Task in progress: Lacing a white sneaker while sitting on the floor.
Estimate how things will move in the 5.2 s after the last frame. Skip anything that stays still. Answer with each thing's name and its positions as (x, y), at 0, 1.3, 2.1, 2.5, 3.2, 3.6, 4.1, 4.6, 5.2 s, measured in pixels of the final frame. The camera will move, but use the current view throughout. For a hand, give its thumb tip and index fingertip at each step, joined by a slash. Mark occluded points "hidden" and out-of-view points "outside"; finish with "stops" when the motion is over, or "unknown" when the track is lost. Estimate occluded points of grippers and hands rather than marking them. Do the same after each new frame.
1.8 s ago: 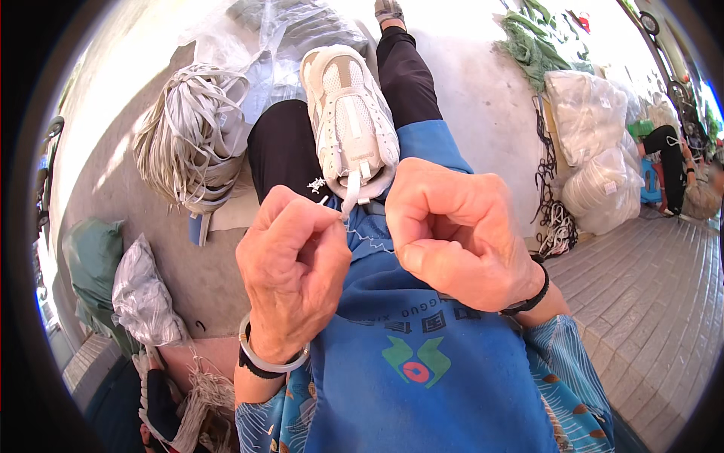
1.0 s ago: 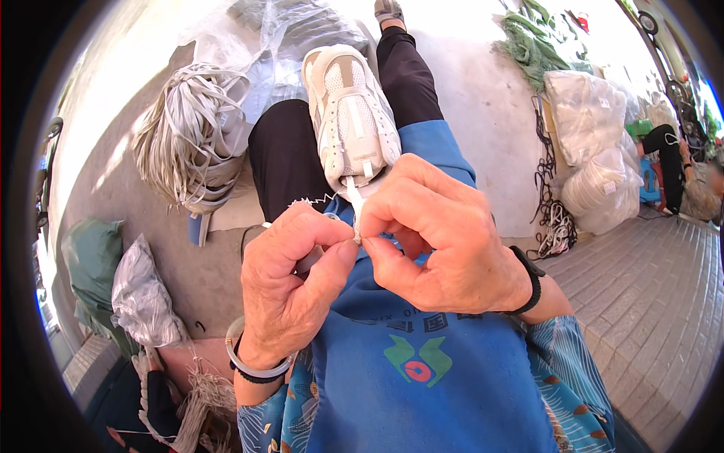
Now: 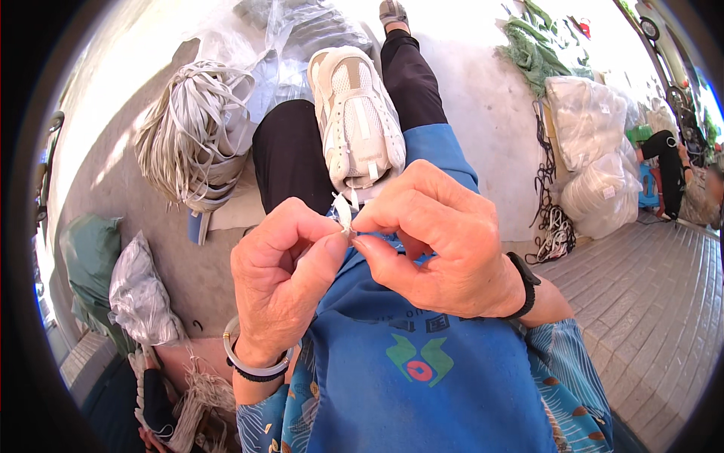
white shoelace with frayed thread: (346, 223) (338, 235) (336, 235) (331, 234) (333, 248) (334, 251) (339, 242) (337, 248) (324, 240)
left hand: (339, 241)/(339, 247) (326, 238)/(340, 246) (313, 245)/(321, 248) (320, 246)/(315, 236) (307, 249)/(317, 256) (324, 263)/(319, 259) (336, 264)/(326, 256) (331, 268)/(320, 259) (325, 258)/(318, 251)
right hand: (373, 236)/(368, 230) (365, 228)/(351, 213) (398, 168)/(392, 158) (349, 254)/(352, 242) (360, 246)/(335, 229) (365, 253)/(352, 240) (366, 250)/(351, 245) (364, 257)/(364, 250) (356, 246)/(340, 237)

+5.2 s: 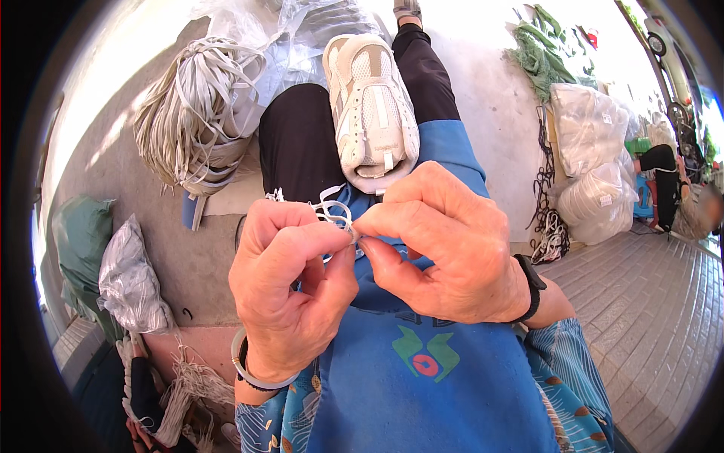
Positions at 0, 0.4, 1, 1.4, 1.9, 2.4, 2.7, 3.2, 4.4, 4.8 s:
white shoelace with frayed thread: (347, 226) (350, 224) (360, 235) (356, 229) (353, 222) (351, 227) (348, 232) (357, 233) (341, 224) (342, 220)
left hand: (344, 246)/(343, 238) (339, 241)/(344, 233) (347, 245)/(341, 234) (345, 244)/(338, 233) (344, 245)/(338, 240) (341, 246)/(340, 241) (339, 248)/(340, 243) (338, 245)/(331, 248) (325, 237)/(331, 243) (338, 239)/(333, 244)
right hand: (380, 235)/(369, 224) (387, 231)/(374, 230) (385, 232)/(388, 231) (384, 234)/(379, 234) (380, 235)/(368, 228) (382, 233)/(374, 231) (383, 235)/(382, 237) (383, 237)/(383, 241) (367, 234)/(359, 220) (371, 235)/(363, 226)

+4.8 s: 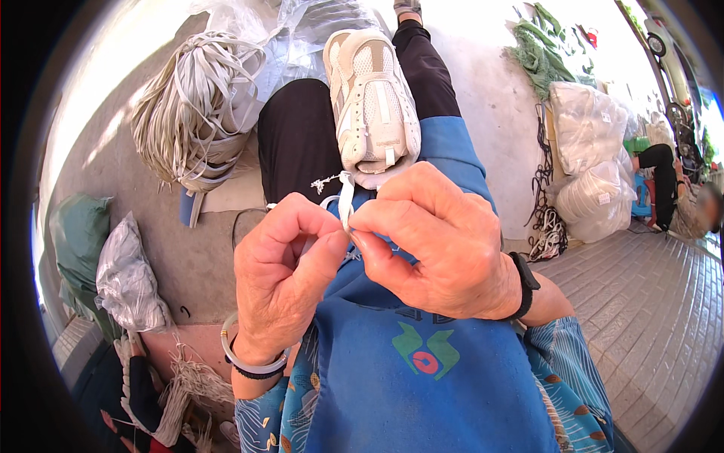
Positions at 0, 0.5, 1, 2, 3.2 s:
white shoelace with frayed thread: (346, 215) (346, 216) (355, 212) (359, 222) (348, 232)
left hand: (341, 235)/(336, 240) (335, 233)/(330, 241) (343, 240)/(339, 239) (345, 235)/(349, 231) (322, 223)/(337, 241)
right hand: (375, 230)/(368, 221) (382, 230)/(372, 227) (379, 233)/(371, 229) (380, 226)/(381, 212) (370, 237)/(365, 219)

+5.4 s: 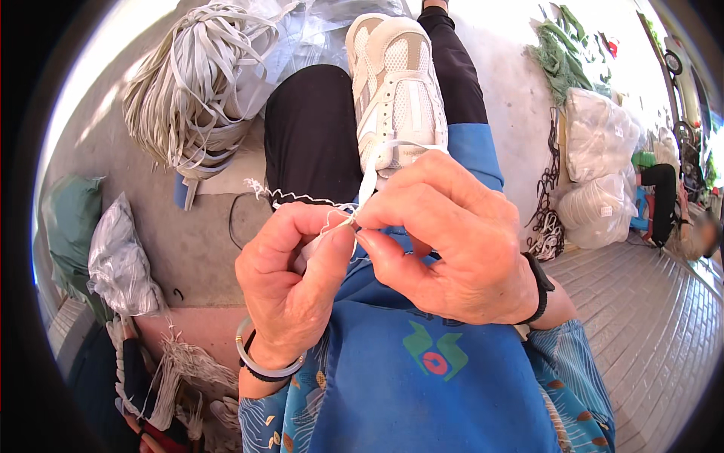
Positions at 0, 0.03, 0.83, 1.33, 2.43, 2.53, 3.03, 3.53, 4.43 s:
white shoelace with frayed thread: (355, 213) (355, 213) (355, 217) (342, 222) (341, 227) (343, 227) (347, 226) (350, 230) (346, 243)
left hand: (342, 227)/(342, 224) (342, 228)/(342, 225) (352, 237)/(347, 237) (326, 230)/(327, 238) (330, 245)/(328, 242) (333, 244)/(331, 239) (345, 243)/(338, 239) (345, 247)/(341, 242) (342, 248)/(336, 248)
right hand: (381, 228)/(375, 219) (379, 227)/(373, 218) (377, 231)/(381, 217) (374, 237)/(376, 221) (386, 230)/(387, 217) (376, 236)/(372, 232) (376, 234)/(368, 235) (374, 233)/(372, 233) (374, 256)/(372, 249)

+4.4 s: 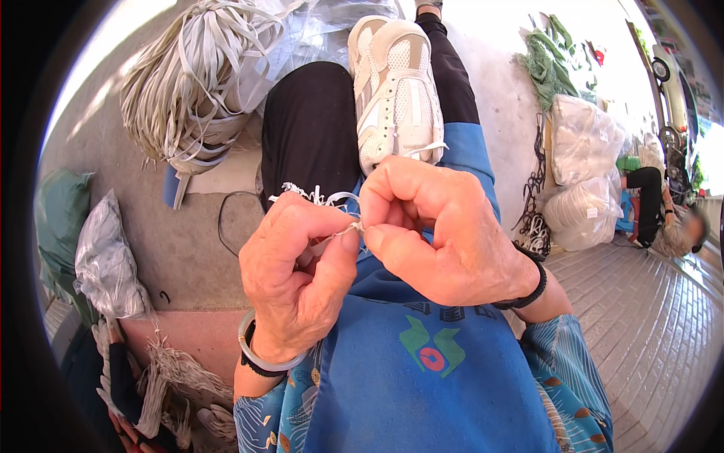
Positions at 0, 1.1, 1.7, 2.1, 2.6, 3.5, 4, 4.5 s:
left hand: (350, 228)/(344, 227) (348, 227)/(342, 217) (358, 237)/(346, 237) (335, 235)/(335, 235) (342, 237)/(336, 236) (339, 230)/(333, 222) (345, 235)/(339, 231) (358, 236)/(348, 236)
right hand: (383, 235)/(383, 227) (379, 212)/(374, 209) (384, 235)/(383, 229) (368, 233)/(371, 229) (370, 241)/(375, 230) (363, 220)/(359, 202) (358, 219)/(367, 221) (398, 177)/(385, 202)

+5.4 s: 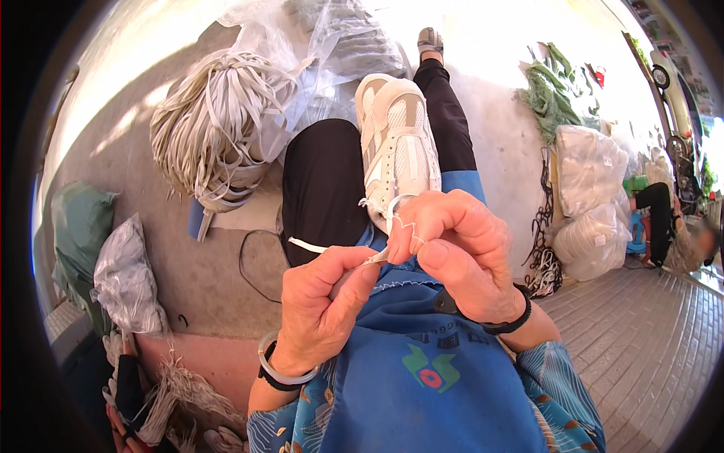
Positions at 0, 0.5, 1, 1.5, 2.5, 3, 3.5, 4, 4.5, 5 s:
white shoelace with frayed thread: (379, 255) (382, 244) (267, 240) (355, 255) (378, 264) (370, 260) (369, 264) (374, 265) (376, 268) (367, 272)
left hand: (371, 265)/(376, 257) (372, 260)/(375, 251) (251, 214)/(277, 223) (358, 269)/(383, 266) (375, 277)/(351, 256) (367, 279)/(357, 267) (368, 283)/(364, 273) (364, 279)/(345, 258) (366, 275)/(360, 266) (357, 280)/(360, 276)
right hand: (425, 242)/(415, 244) (420, 263)/(412, 269) (440, 273)/(441, 280) (412, 279)/(404, 257) (397, 254)/(402, 265) (390, 249)/(393, 259) (391, 268)/(388, 259) (396, 267)/(394, 270) (392, 263)/(392, 276) (389, 270)/(392, 275)

